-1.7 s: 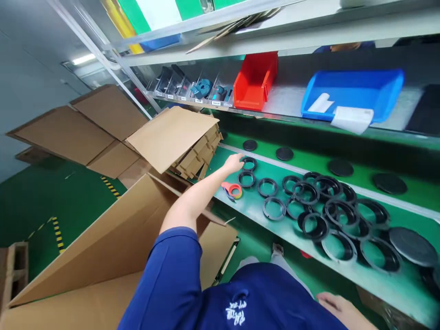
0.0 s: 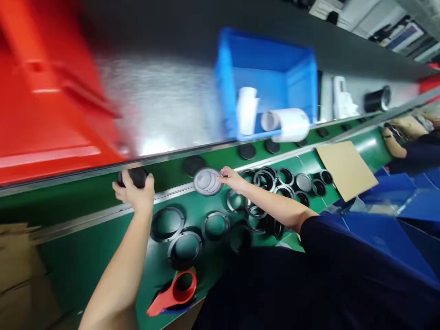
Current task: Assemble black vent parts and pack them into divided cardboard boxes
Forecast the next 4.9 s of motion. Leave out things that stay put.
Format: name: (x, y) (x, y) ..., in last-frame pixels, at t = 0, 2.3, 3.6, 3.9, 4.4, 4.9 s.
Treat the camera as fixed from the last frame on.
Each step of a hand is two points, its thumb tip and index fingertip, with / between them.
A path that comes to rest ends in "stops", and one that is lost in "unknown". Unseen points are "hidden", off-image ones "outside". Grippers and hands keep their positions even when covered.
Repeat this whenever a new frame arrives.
round black vent cover: (134, 177) (215, 182) (221, 188) stops
round black vent cover: (207, 182) (287, 173) stops
round black vent cover: hidden (288, 152) (306, 170) stops
round black vent cover: hidden (276, 144) (276, 144) (276, 144) (275, 146) (290, 155)
left hand: (151, 175)/(126, 173) (205, 192)/(200, 185) (229, 222)/(221, 226) (220, 252)/(214, 255) unknown
right hand: (213, 178)/(223, 175) (292, 155)/(292, 156) (300, 140)/(299, 143) unknown

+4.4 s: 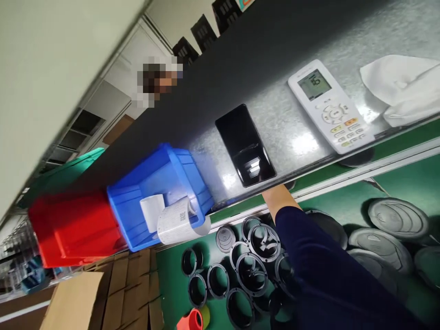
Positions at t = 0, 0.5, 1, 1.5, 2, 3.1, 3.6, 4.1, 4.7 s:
round black vent cover: (287, 184) (292, 210) (301, 258) outside outside outside outside stops
round black vent cover: (355, 157) (355, 157) (355, 157) (355, 157) (355, 157) (355, 157) (355, 157) (333, 158) (410, 268)

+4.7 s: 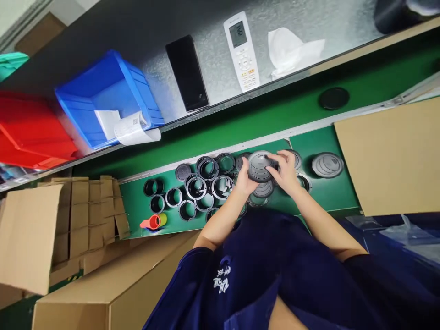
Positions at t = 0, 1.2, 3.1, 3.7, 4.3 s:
round black vent cover: (261, 167) (296, 187) (299, 187) (299, 187) hidden
round black vent cover: (333, 98) (333, 98) hidden (198, 221) (170, 236)
left hand: (245, 157)/(264, 159) (263, 189)/(271, 189) (251, 184)/(253, 181) (176, 226)/(187, 210) (150, 239)/(165, 227)
right hand: (265, 170)/(268, 157) (282, 192)/(299, 172) unknown

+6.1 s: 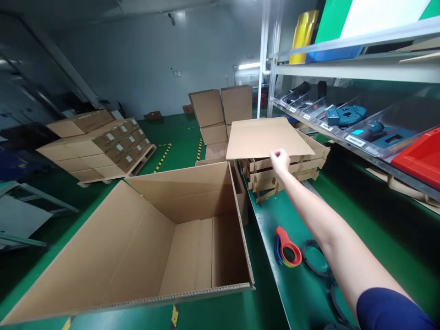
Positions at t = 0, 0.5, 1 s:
flat cardboard sheet: (267, 138) (270, 136) (174, 149)
right hand: (270, 149)/(270, 154) (243, 152)/(241, 150) (253, 199)/(211, 190)

